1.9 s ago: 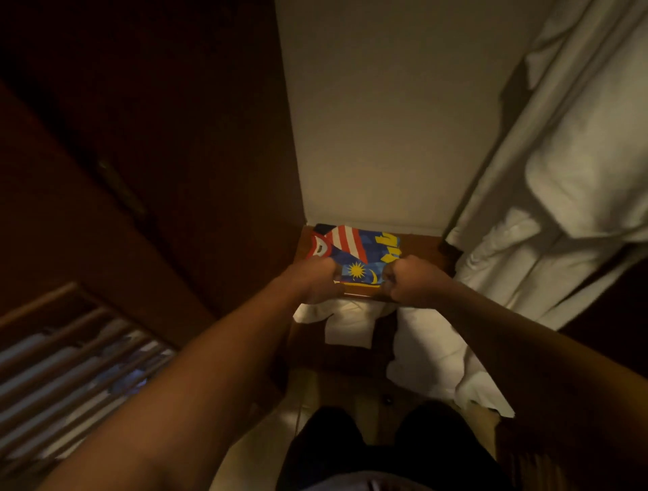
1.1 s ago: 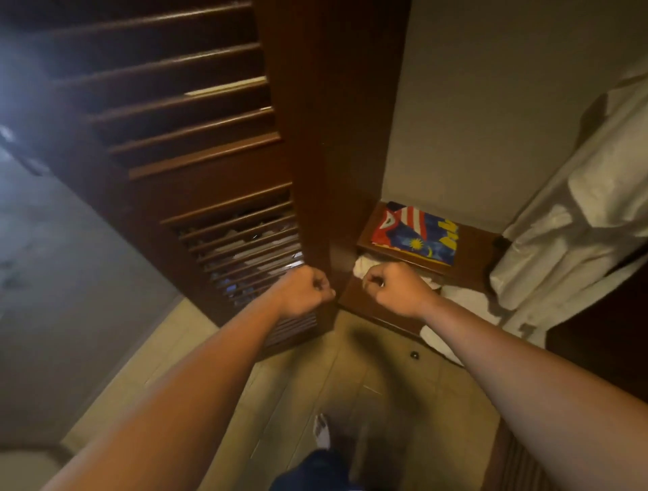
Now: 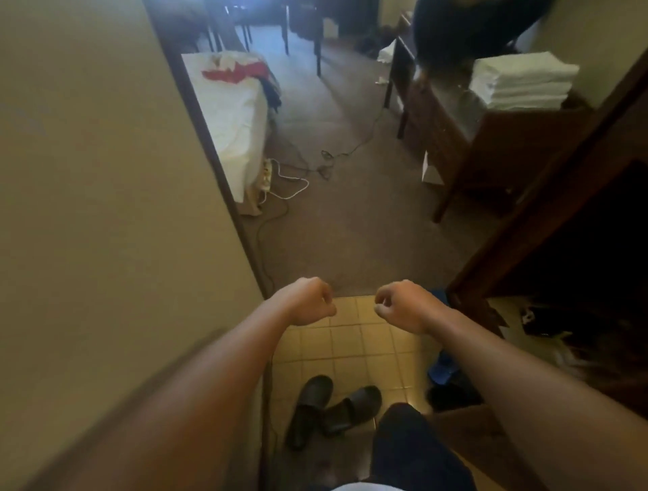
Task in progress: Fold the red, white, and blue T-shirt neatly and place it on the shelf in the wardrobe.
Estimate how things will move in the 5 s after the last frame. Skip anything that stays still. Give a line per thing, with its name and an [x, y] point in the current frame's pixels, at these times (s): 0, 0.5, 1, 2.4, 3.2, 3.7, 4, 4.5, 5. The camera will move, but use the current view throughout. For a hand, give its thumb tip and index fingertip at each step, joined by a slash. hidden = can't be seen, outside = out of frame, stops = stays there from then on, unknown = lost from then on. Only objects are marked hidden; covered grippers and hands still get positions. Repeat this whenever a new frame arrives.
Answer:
red, white and blue T-shirt: [237, 71] [237, 71] [237, 71] [237, 71] [237, 71] [237, 71] [234, 71] [231, 65] [213, 10]
left hand: [338, 308]/[332, 304] [320, 216]/[316, 217] [314, 145]/[311, 150] [266, 52]/[266, 56] [216, 20]/[215, 24] [207, 29]/[206, 35] [206, 43]/[204, 49] [206, 45]/[204, 51] [190, 7]/[181, 8]
right hand: [376, 305]/[375, 306] [346, 216]/[346, 221] [340, 147]/[339, 152] [289, 41]/[290, 42] [232, 30]/[234, 33] [220, 40]/[222, 44] [221, 49]/[219, 50] [222, 44]/[223, 46] outside

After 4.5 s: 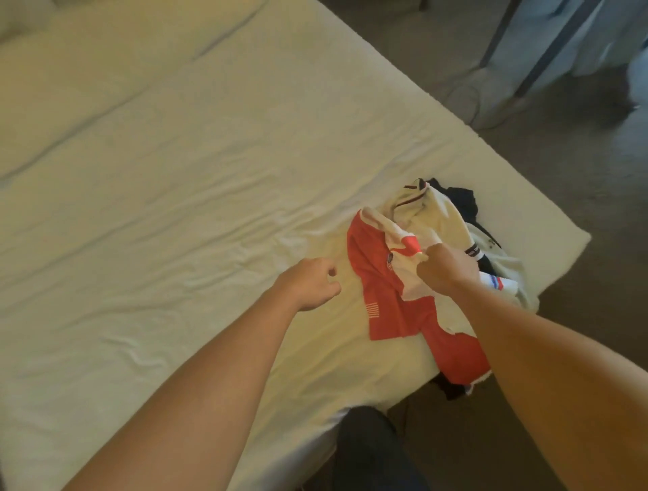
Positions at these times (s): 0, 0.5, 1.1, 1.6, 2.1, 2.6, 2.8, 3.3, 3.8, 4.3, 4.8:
red, white and blue T-shirt: [413, 294] outside hidden hidden hidden hidden hidden hidden hidden hidden hidden
left hand: [337, 286]/[333, 274] [175, 416]/[167, 341] unknown
right hand: [427, 265]/[425, 267] [107, 404]/[139, 438] unknown

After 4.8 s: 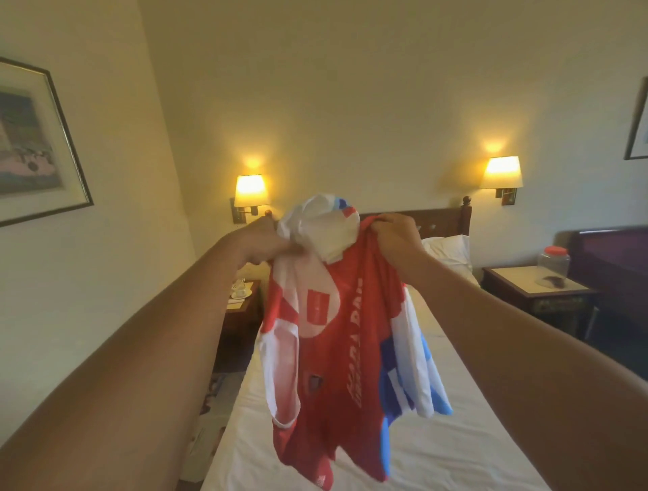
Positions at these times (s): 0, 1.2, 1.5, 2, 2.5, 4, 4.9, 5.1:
red, white and blue T-shirt: [344, 334] [349, 353] [341, 356] [378, 417] [368, 369] outside outside outside
left hand: [311, 251]/[297, 247] [331, 237]/[331, 244] [300, 258]/[286, 263] [316, 341]/[310, 349] [308, 284]/[311, 291] outside outside outside
right hand: [374, 229]/[361, 232] [435, 306]/[435, 309] [465, 313]/[464, 315] [488, 339]/[481, 336] [466, 302]/[460, 300] outside outside outside

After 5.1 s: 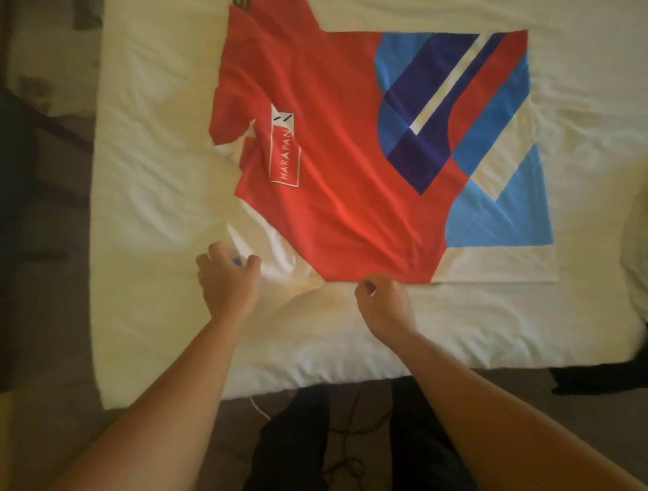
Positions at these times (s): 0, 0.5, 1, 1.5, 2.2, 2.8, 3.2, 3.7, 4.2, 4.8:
red, white and blue T-shirt: [375, 162] [358, 161] [346, 171] [345, 173] [340, 162] [341, 170] [327, 158] [333, 165] [309, 146] [326, 169]
left hand: [252, 261]/[233, 253] [240, 281]/[233, 281] [220, 332]/[229, 340] [228, 351]/[234, 357] [192, 264]/[195, 275] [215, 203]/[207, 207] [196, 194]/[195, 199] [189, 201]/[190, 202] [202, 244]/[199, 278] [243, 329]/[230, 343]
right hand: [364, 289]/[368, 301] [288, 279]/[294, 281] [288, 309]/[291, 305] [295, 321]/[312, 336] [302, 235]/[311, 240] [217, 118]/[213, 105] [190, 83]/[186, 77] [200, 107]/[191, 106] [267, 197]/[266, 195] [306, 310]/[308, 317]

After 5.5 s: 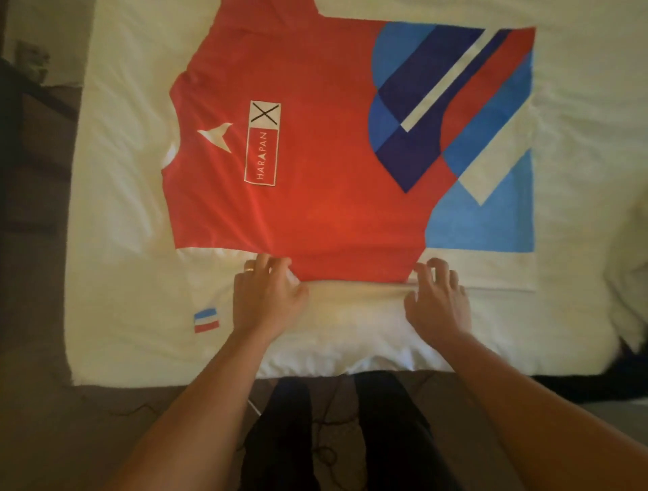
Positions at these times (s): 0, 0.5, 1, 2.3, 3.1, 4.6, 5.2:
red, white and blue T-shirt: [344, 157] [360, 147] [365, 134] [355, 117] [356, 114] [339, 107] [343, 116]
left hand: [302, 286]/[286, 265] [282, 291]/[291, 280] [282, 214]/[293, 217] [331, 130]/[322, 103] [278, 193]/[254, 158] [193, 170]/[190, 174] [183, 157]/[160, 146]
right hand: [418, 303]/[420, 280] [509, 302]/[500, 288] [518, 218]/[503, 218] [486, 147]/[488, 127] [408, 191]/[403, 161] [232, 105]/[229, 86] [231, 83]/[225, 63]

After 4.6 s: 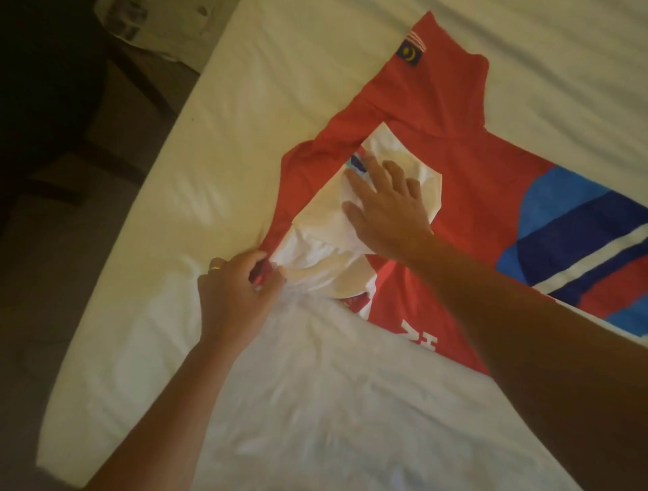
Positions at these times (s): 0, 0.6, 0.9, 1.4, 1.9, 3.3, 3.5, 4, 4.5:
red, white and blue T-shirt: [471, 248] [469, 257] [468, 259] [473, 263] [477, 263] [468, 251] [468, 252] [465, 247] [465, 247]
left hand: [278, 269]/[270, 264] [272, 249]/[250, 225] [302, 268]/[283, 227] [307, 265]/[286, 225] [299, 264]/[280, 222] [260, 267]/[261, 258] [291, 294]/[298, 264] [368, 250]/[343, 245] [476, 170]/[474, 154]
right hand: [349, 200]/[352, 171] [357, 172]/[356, 142] [363, 166]/[352, 135] [400, 154]/[391, 147] [380, 138]/[371, 115] [408, 344]/[413, 331] [404, 324]/[411, 303] [465, 290]/[465, 276] [643, 256]/[644, 242]

